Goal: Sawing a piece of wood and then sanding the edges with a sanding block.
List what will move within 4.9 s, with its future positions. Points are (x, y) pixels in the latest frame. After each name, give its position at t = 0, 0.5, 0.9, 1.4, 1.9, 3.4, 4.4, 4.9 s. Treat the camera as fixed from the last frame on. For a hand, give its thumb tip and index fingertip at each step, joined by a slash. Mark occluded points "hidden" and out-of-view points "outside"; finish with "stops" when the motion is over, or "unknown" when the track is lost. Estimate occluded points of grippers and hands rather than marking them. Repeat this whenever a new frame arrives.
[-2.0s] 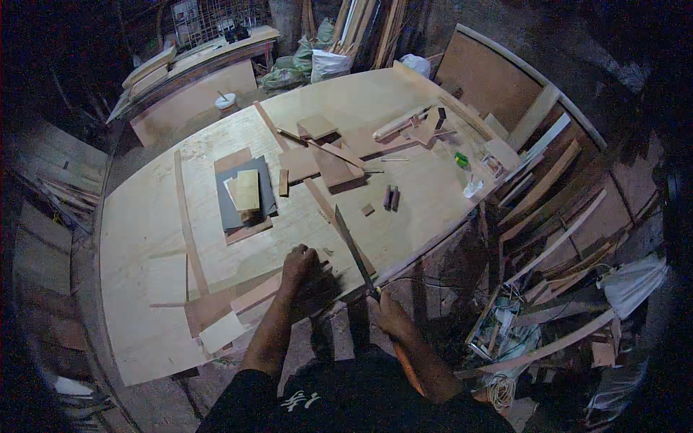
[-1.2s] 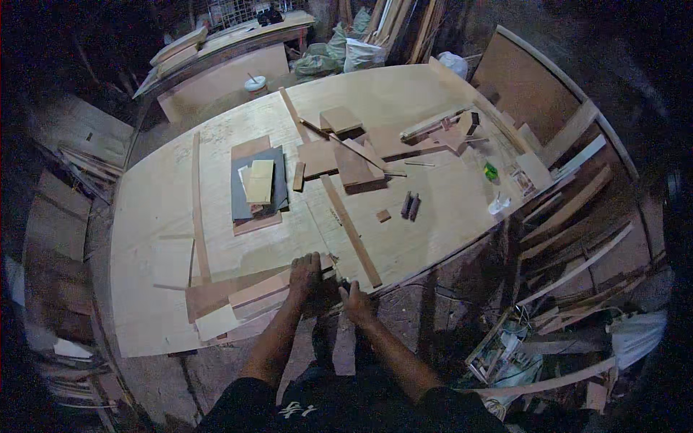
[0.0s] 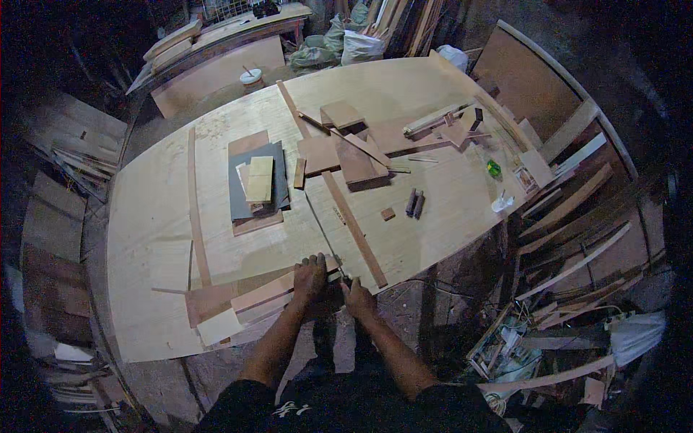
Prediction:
hand saw with orange and black handle: (342, 274) (343, 283) (344, 276) (351, 283) (398, 301) (436, 283) (453, 290) (386, 251)
thin flat wooden strip: (281, 286) (280, 287) (282, 284) (279, 286) (283, 284) (286, 263) (335, 259) (274, 278)
left hand: (323, 269)/(319, 259) (323, 270)/(319, 259) (325, 269)/(322, 259) (321, 270)/(318, 260) (336, 276)/(323, 254) (324, 240)/(319, 236) (384, 287)/(386, 274) (317, 270)/(311, 262)
right hand: (344, 287)/(355, 287) (347, 295)/(357, 293) (344, 289)/(356, 286) (355, 294)/(365, 294) (397, 310)/(404, 304) (431, 297)/(442, 284) (447, 298)/(457, 289) (388, 258)/(394, 247)

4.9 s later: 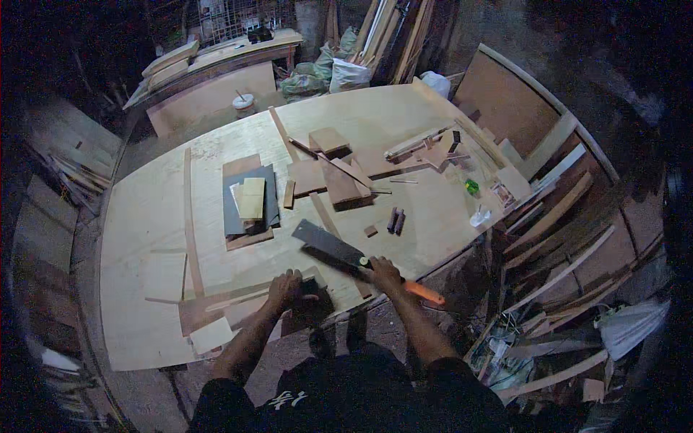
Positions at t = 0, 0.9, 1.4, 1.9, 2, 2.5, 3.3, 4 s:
hand saw with orange and black handle: (365, 262) (427, 219) stops
thin flat wooden strip: (263, 292) (296, 271) (306, 273) (314, 269) (311, 271) (312, 272) (358, 282) (363, 282)
curled dark sandpaper: (396, 221) (396, 221) (395, 223) (382, 219) (376, 221) (377, 228) (383, 217) (375, 206)
left hand: (303, 285)/(297, 277) (343, 255)/(329, 250) (360, 251)/(344, 252) (364, 247)/(357, 245) (364, 248)/(359, 246) (362, 253)/(354, 263) (369, 248)/(371, 260) (367, 236)/(372, 254)
right hand: (369, 272)/(374, 262) (370, 238)/(365, 229) (400, 229)/(399, 216) (381, 225)/(385, 222) (376, 231)/(379, 226) (385, 240)/(373, 230) (385, 241)/(378, 219) (385, 225)/(379, 201)

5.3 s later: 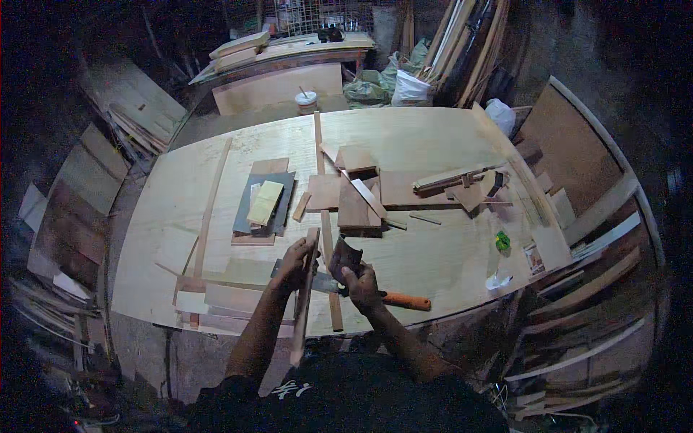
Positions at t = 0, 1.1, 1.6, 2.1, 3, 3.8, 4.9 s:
thin flat wooden strip: (305, 290) (306, 269) (321, 282) (338, 279) (303, 313) (295, 320) (354, 333)
curled dark sandpaper: (345, 260) (376, 285) (336, 293) (354, 259) (343, 279) (348, 294) (441, 303)
left hand: (311, 240)/(315, 252) (243, 240)/(254, 235) (284, 236)/(296, 238) (331, 256)/(336, 253) (335, 289)/(333, 287) (330, 303)/(331, 293) (405, 316)/(392, 303)
right hand: (344, 269)/(343, 264) (379, 290)/(371, 285) (343, 301)/(337, 297) (356, 271)/(348, 260) (347, 290)/(341, 282) (343, 306)/(343, 307) (442, 305)/(441, 306)

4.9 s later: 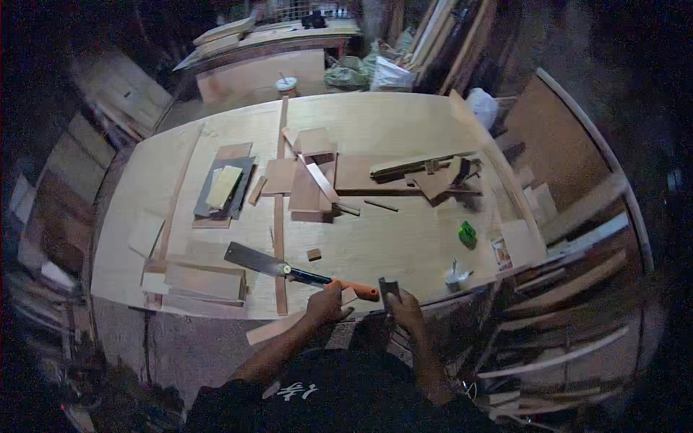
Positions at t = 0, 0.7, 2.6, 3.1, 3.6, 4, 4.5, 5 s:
thin flat wooden strip: (299, 318) (291, 305) (429, 276) (413, 267) (385, 265) (399, 254) (386, 255) (389, 255)
curled dark sandpaper: (390, 294) (388, 290) (369, 263) (385, 278) (374, 278) (381, 270) (371, 267) (378, 274)
left hand: (352, 305)/(340, 290) (333, 293)/(328, 286) (368, 261)/(356, 246) (381, 282)/(381, 276) (376, 288)/(381, 272) (384, 274)/(383, 262) (372, 267)/(378, 259) (376, 269)/(376, 262)
right hand: (390, 296)/(390, 297) (388, 291)/(390, 283) (420, 297)/(421, 295) (400, 281)/(398, 281) (379, 289)/(388, 284) (388, 269)/(395, 272) (380, 273)/(388, 269) (383, 274)/(387, 267)

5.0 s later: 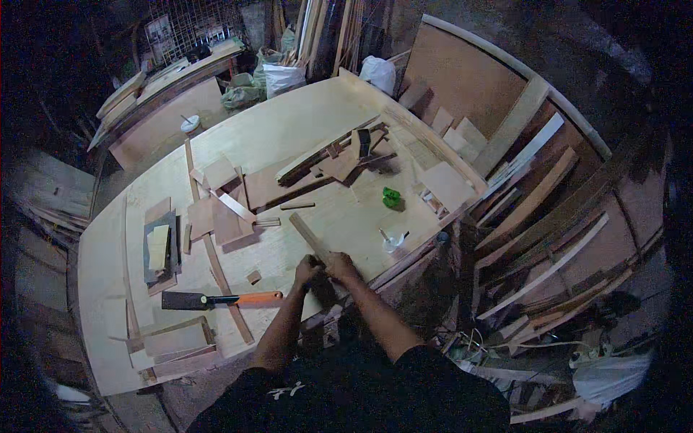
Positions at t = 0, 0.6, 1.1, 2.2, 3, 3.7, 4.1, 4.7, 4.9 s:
thin flat wooden strip: (319, 249) (321, 257) (320, 256) (359, 299) (351, 295) (353, 281) (331, 253) (357, 294) (320, 262)
left hand: (315, 267)/(312, 260) (327, 270)/(320, 259) (317, 279)/(311, 262) (331, 286)/(319, 266) (324, 276)/(311, 256) stops
right hand: (321, 269)/(323, 261) (324, 268)/(324, 257) (325, 263)/(322, 251) (361, 315)/(367, 301) (352, 303)/(353, 291) (351, 288)/(355, 281) (333, 264)/(337, 257) (356, 301)/(362, 298) (328, 267)/(333, 263)

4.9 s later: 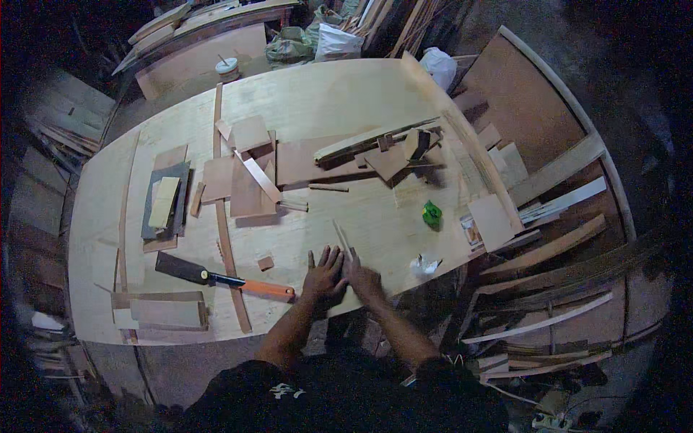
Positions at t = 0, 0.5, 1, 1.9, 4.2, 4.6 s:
thin flat wooden strip: (352, 260) (362, 263) (364, 227) (360, 227) (354, 256) (364, 272)
curled dark sandpaper: (348, 266) (354, 265) (362, 267) (357, 267) stops
right hand: (358, 268)/(364, 264) (362, 278)/(368, 271) (359, 240)/(366, 236) (359, 240)/(367, 234) (354, 267)/(359, 262) (364, 280)/(368, 281)

